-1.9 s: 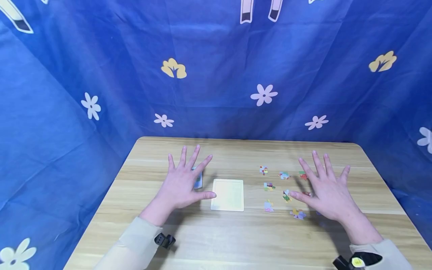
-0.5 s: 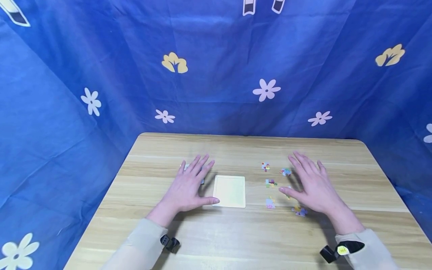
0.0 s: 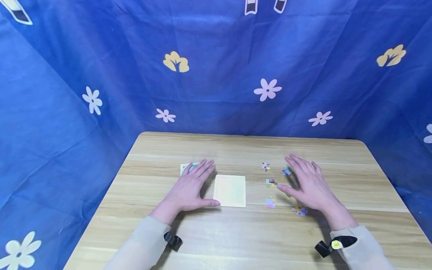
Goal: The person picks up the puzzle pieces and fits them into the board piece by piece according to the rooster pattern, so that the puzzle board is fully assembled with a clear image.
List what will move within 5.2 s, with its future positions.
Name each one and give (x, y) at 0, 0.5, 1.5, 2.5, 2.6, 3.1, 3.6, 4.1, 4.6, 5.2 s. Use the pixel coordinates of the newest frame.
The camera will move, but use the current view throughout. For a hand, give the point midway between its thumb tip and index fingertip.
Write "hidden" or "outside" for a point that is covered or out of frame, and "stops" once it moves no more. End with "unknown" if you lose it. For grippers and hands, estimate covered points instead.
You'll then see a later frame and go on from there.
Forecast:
right hand: (272, 172) (268, 171) (262, 167) (255, 167) (255, 168) (253, 169) (256, 168) (256, 170) (259, 169) (253, 169)

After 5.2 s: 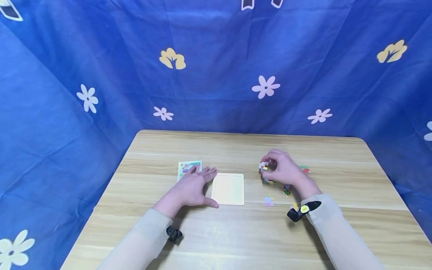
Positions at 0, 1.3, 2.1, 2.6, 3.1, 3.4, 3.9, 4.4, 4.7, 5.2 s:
white, red and yellow puzzle piece: (263, 167) (223, 178) (221, 179) stops
right hand: (251, 168) (209, 181) (206, 181) (215, 176) (237, 169) (250, 168) (269, 168) (273, 172) stops

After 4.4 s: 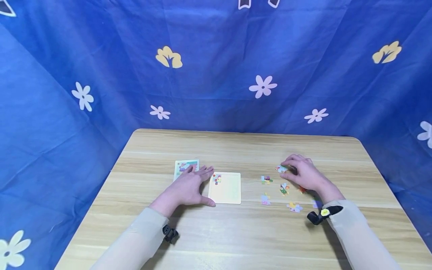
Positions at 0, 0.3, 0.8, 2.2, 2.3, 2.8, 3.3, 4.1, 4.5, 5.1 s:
light blue puzzle piece: (281, 169) (282, 170) (282, 171) (283, 174) (282, 173) (281, 173) (281, 171) (266, 169) (252, 170) (233, 174)
right hand: (270, 171) (270, 172) (271, 171) (271, 175) (270, 174) (273, 176) (270, 170) (258, 167) (243, 169) (224, 173)

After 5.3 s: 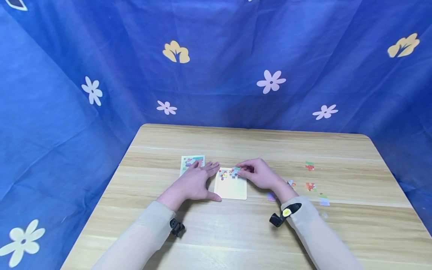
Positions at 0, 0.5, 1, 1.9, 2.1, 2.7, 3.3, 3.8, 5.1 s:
right hand: (225, 170) (221, 172) (222, 172) (219, 174) (219, 174) (231, 171) (269, 166) (292, 166) (300, 169)

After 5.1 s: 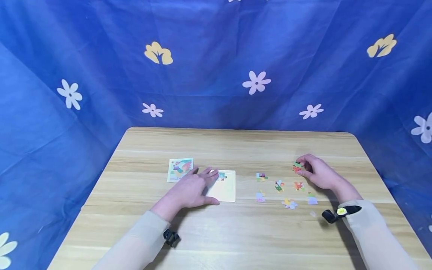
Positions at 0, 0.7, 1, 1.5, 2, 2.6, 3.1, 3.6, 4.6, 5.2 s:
red and green puzzle piece: (297, 167) (296, 167) (294, 166) (275, 166) (251, 168) (232, 176) (229, 177) stops
right hand: (287, 168) (285, 168) (283, 165) (265, 164) (240, 166) (219, 175) (215, 176) (216, 176) (214, 179) (214, 178)

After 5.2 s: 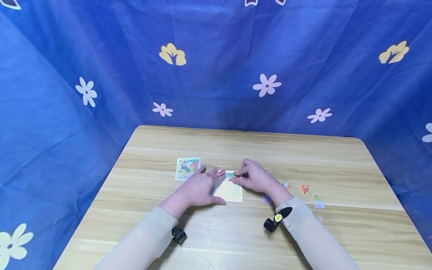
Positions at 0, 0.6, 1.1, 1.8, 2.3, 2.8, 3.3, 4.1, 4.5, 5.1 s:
pale green and purple puzzle piece: (268, 179) (268, 179) (268, 179) (268, 179) (268, 179) (268, 178) (268, 179) (268, 180) (268, 180) (259, 177)
right hand: (221, 178) (221, 178) (223, 178) (230, 179) (258, 180) (257, 181) (258, 181) (258, 181) (257, 181) (247, 179)

